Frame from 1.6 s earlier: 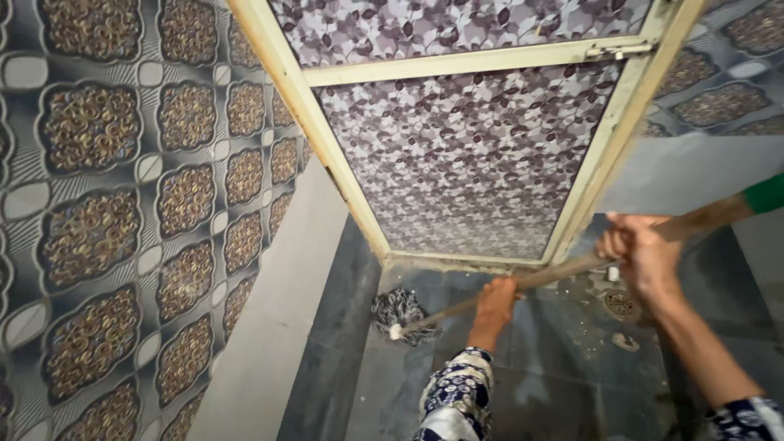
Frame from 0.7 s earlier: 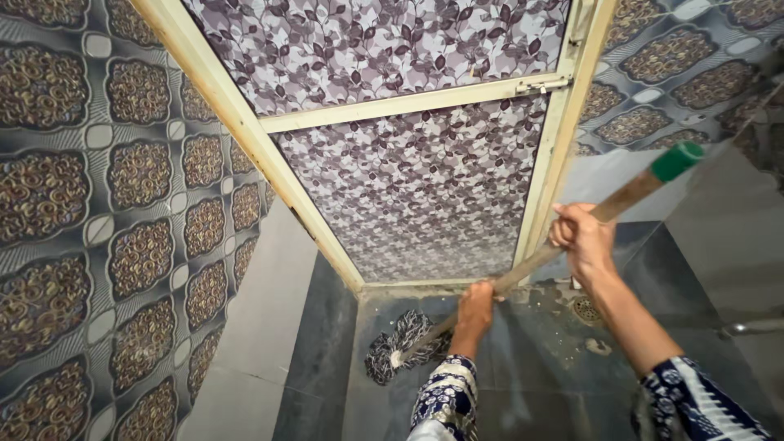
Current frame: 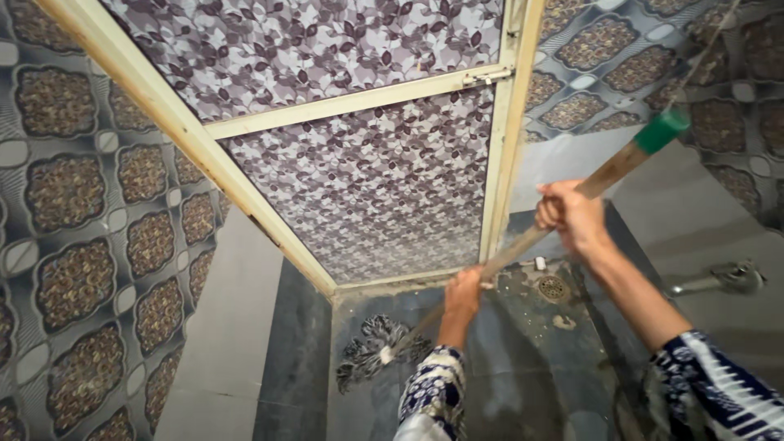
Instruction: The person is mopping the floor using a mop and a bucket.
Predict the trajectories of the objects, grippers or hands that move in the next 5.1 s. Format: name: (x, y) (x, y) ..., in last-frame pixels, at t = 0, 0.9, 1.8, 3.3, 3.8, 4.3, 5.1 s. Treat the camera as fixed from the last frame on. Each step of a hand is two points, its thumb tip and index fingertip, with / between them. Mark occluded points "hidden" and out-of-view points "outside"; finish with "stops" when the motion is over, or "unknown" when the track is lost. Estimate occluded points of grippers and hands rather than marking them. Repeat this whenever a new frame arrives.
string mop with green-tipped wooden handle: (492, 267) (480, 277) (496, 286) (502, 252) (442, 265) (486, 271) (494, 283)
left hand: (479, 284)/(480, 270) (467, 291)/(467, 281) (440, 241)/(418, 206) (509, 264)/(498, 249) (443, 277)/(432, 259) (486, 276)/(479, 265) (490, 291)/(484, 272)
right hand: (543, 187)/(565, 211) (526, 209)/(539, 225) (555, 210)/(573, 234) (521, 185)/(542, 214) (454, 213)/(474, 239) (512, 211)/(525, 238) (545, 225)/(557, 248)

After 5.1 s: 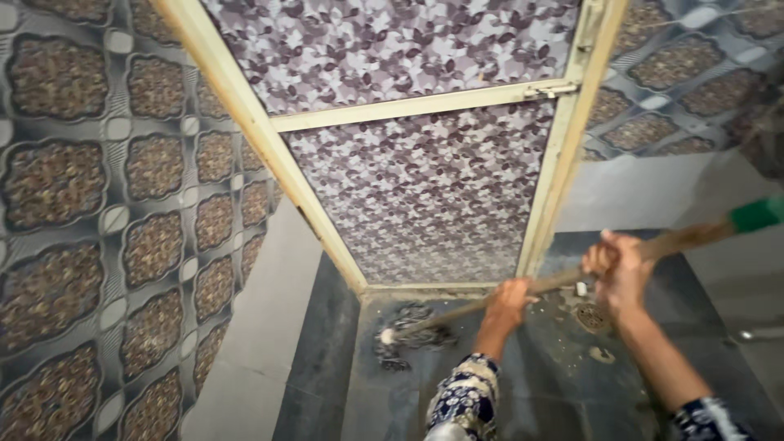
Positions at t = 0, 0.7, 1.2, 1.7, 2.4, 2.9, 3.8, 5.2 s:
string mop with green-tipped wooden handle: (540, 285) (567, 269) (567, 293) (515, 266) (575, 279) (496, 291) (549, 328) (535, 306)
left hand: (532, 295)/(529, 275) (560, 280)/(560, 262) (555, 299)/(559, 289) (509, 278)/(504, 258) (571, 294)/(567, 276) (479, 301)/(484, 282) (527, 336)/(540, 316) (514, 315)/(523, 304)
right hand: (606, 232)/(616, 256) (614, 213)/(624, 245) (635, 235)/(652, 261) (542, 223)/(563, 255) (646, 222)/(662, 252) (538, 266)/(543, 295) (631, 314)/(632, 344) (602, 275)/(605, 303)

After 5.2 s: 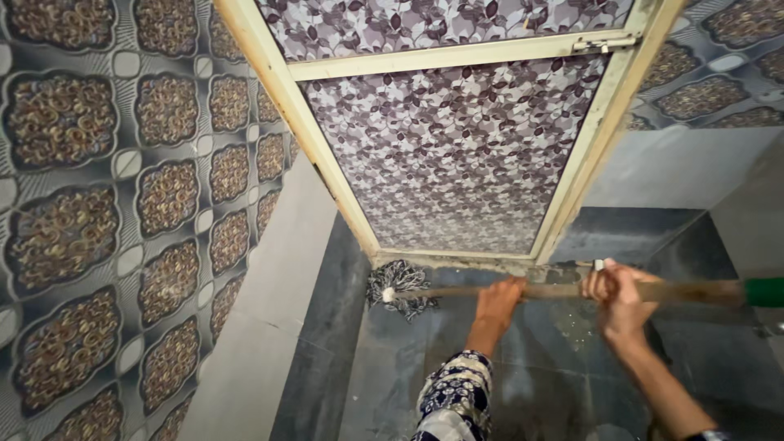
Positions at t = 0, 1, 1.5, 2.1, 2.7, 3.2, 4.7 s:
string mop with green-tipped wooden handle: (537, 292) (533, 285) (641, 288) (558, 302) (618, 302) (534, 293) (523, 299)
left hand: (513, 299)/(523, 288) (512, 291)/(522, 276) (624, 299)/(631, 281) (533, 307)/(545, 293) (592, 309)/(606, 287) (510, 297)/(519, 289) (503, 303)/(509, 296)
right hand: (612, 262)/(613, 292) (591, 271)/(594, 298) (776, 246)/(782, 294) (638, 291)/(634, 316) (736, 268)/(748, 321) (602, 281)/(600, 309) (594, 281)/(594, 310)

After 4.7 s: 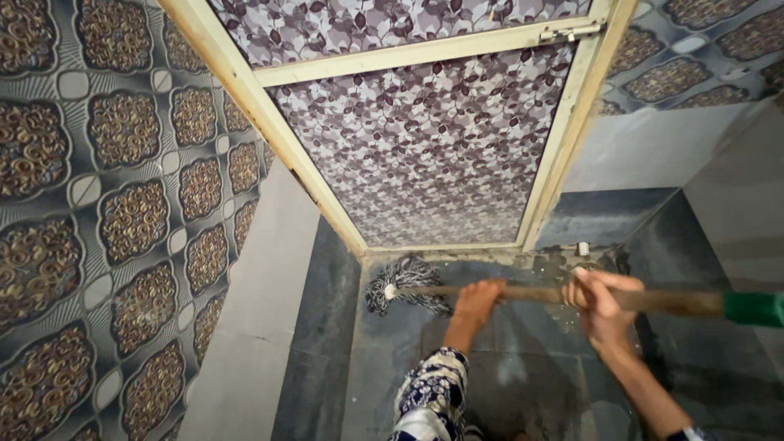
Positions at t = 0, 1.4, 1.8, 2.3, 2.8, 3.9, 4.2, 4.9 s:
string mop with green-tipped wooden handle: (516, 293) (527, 292) (582, 279) (637, 291) (475, 287) (514, 294) (524, 283) (549, 293)
left hand: (498, 297)/(504, 290) (512, 302)/(512, 292) (554, 287)/(572, 267) (614, 299)/(623, 287) (459, 295)/(460, 276) (493, 299)/(501, 286) (501, 292)/(511, 276) (519, 299)/(534, 283)
right hand: (582, 271)/(584, 300) (599, 255)/(614, 290) (671, 246)/(697, 293) (761, 241)/(774, 292) (520, 260)/(544, 282) (590, 262)/(601, 295) (597, 236)/(608, 267) (639, 270)/(640, 296)

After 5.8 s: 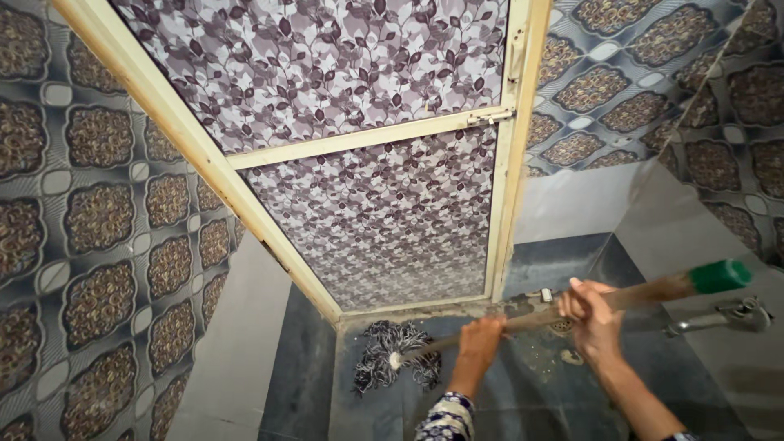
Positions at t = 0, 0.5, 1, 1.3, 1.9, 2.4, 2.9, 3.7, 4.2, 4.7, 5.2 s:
string mop with green-tipped wooden handle: (516, 325) (485, 350) (548, 347) (481, 356) (481, 353) (471, 363) (445, 358) (450, 338) (490, 323) (505, 348) (480, 324)
left hand: (501, 329)/(502, 324) (476, 360)/(469, 348) (528, 352)/(534, 338) (466, 357)/(469, 346) (476, 364)/(470, 340) (463, 366)/(461, 355) (439, 360)/(437, 346) (449, 341)/(447, 326) (485, 332)/(482, 310) (489, 352)/(494, 341) (481, 341)/(470, 317)
right hand: (576, 282)/(588, 311) (531, 334)/(534, 354) (632, 306)/(646, 344) (537, 339)/(541, 366) (512, 330)/(534, 351) (507, 359)/(514, 377) (457, 364)/(471, 377) (483, 318)/(489, 344) (533, 290)/(538, 315) (569, 326)/(568, 350) (517, 300)/(523, 323)

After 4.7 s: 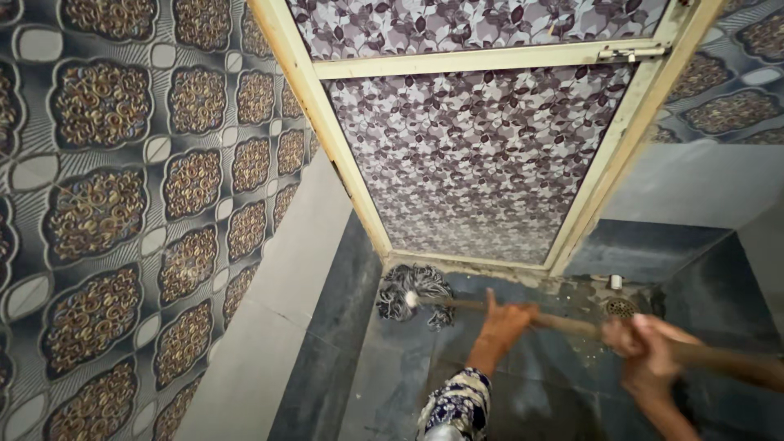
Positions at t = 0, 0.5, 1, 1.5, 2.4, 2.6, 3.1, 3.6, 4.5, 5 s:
string mop with green-tipped wooden handle: (548, 321) (529, 290) (573, 309) (488, 302) (535, 291) (512, 282) (642, 295) (571, 310) (616, 309) (506, 292)
left hand: (526, 321)/(534, 312) (521, 308)/(516, 282) (557, 320)/(561, 298) (476, 306)/(476, 297) (507, 297)/(521, 285) (485, 290)/(496, 275) (628, 298)/(633, 284) (549, 312)/(558, 302) (585, 307)/(606, 294) (479, 300)/(490, 285)
right hand: (638, 316)/(628, 340) (583, 275)/(583, 300) (693, 273)/(700, 321) (532, 305)/(533, 330) (628, 256)/(633, 286) (588, 244)/(589, 274) outside (674, 304)/(671, 329) (749, 281)/(756, 331) (554, 286)/(545, 302)

